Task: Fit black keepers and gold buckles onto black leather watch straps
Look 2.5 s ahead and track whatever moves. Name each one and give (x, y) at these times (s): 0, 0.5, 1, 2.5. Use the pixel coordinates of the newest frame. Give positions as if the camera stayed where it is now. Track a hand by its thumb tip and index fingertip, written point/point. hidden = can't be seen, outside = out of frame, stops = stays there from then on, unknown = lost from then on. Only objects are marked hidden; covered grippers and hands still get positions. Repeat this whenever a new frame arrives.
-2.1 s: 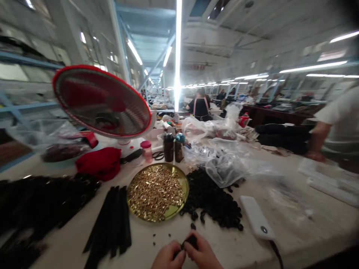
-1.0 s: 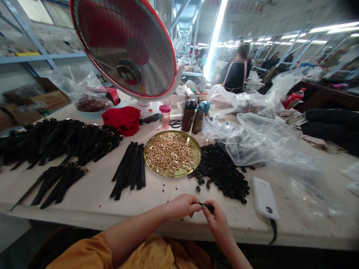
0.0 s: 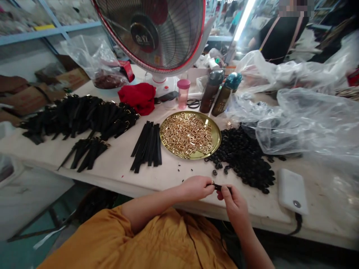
black leather watch strap: (218, 188) (218, 185) (218, 185) (193, 173)
right hand: (223, 187)/(220, 191) (220, 186)/(219, 186) (217, 184)/(217, 182) unknown

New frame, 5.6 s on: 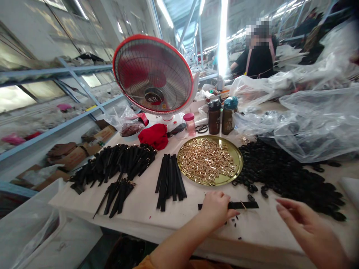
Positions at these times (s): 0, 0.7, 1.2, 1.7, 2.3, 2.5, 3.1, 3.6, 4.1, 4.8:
black leather watch strap: (231, 205) (236, 213) (236, 212) (242, 206) (240, 209) (241, 213) (242, 213) (240, 221) (240, 223) (244, 228)
gold buckle: (243, 205) (241, 210) (238, 210) (240, 207) (240, 213) (240, 215) (240, 213) (246, 219) (258, 216) (261, 221)
black keeper loop: hidden hidden (264, 192) (257, 197) (248, 201) (247, 207) hidden hidden (240, 223) (240, 228)
left hand: (238, 214)/(231, 202) (237, 219)/(240, 220) (237, 209)/(236, 214) (239, 211)/(239, 216) (235, 213)/(236, 222) (236, 218)/(237, 226) (235, 220)/(239, 226) (239, 226)/(233, 220) (238, 233)/(238, 225) (238, 233)/(242, 236)

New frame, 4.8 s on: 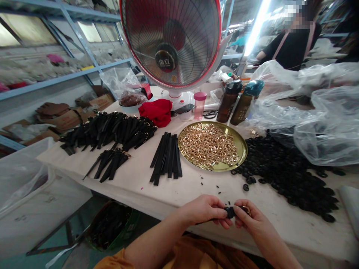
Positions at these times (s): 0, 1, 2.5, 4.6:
black leather watch strap: (229, 212) (234, 221) (234, 217) (227, 214)
black keeper loop: (231, 212) (235, 222) (235, 218) (229, 214)
left hand: (229, 216)/(231, 219) (231, 224)/(226, 234) (232, 222)/(228, 232) (227, 220)/(224, 227)
right hand: (234, 206)/(234, 207) (237, 220)/(236, 224) (239, 215)/(234, 209) (234, 213)/(229, 206)

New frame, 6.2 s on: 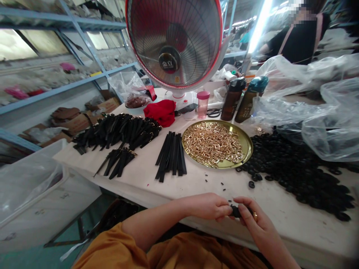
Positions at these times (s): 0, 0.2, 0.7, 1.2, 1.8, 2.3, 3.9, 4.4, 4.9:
black leather watch strap: (234, 211) (234, 212) (233, 216) (226, 206) (233, 194) (234, 197) (223, 198) (218, 195) (216, 190)
black keeper loop: (236, 212) (235, 213) (238, 217) (245, 208) (246, 203) (247, 205) hidden hidden hidden
left hand: (229, 212)/(227, 224) (228, 212)/(224, 223) (240, 216)/(230, 225) (236, 203)/(238, 219) (249, 209)/(248, 207) (252, 216)/(250, 205) (232, 204)/(226, 207) (226, 198)/(224, 202) (186, 152)/(180, 151)
right hand: (238, 206)/(234, 204) (238, 208)/(237, 214) (243, 210)/(236, 206) unknown

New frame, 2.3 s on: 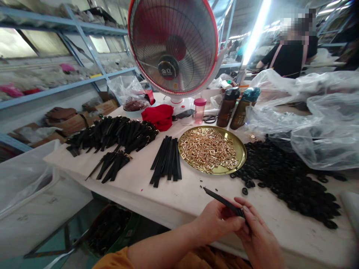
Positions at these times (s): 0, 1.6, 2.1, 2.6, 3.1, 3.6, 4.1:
black leather watch strap: (227, 204) (217, 204) (212, 201) (211, 196) (204, 192) stops
black leather watch strap: hidden hidden hidden (174, 165) (179, 165) (217, 223) (229, 202)
black keeper loop: hidden hidden hidden hidden hidden (263, 188) (248, 196)
left hand: (244, 224)/(243, 212) (226, 211)/(220, 214) (220, 205)/(218, 209) (182, 157)/(177, 156) (183, 163)/(186, 158) (227, 218)/(238, 213) (226, 209)/(232, 209)
right hand: (236, 219)/(233, 206) (226, 218)/(223, 207) (226, 214)/(223, 205) (224, 208)/(225, 194) (260, 195)/(259, 189) (262, 189)/(259, 182) (250, 194)/(247, 195)

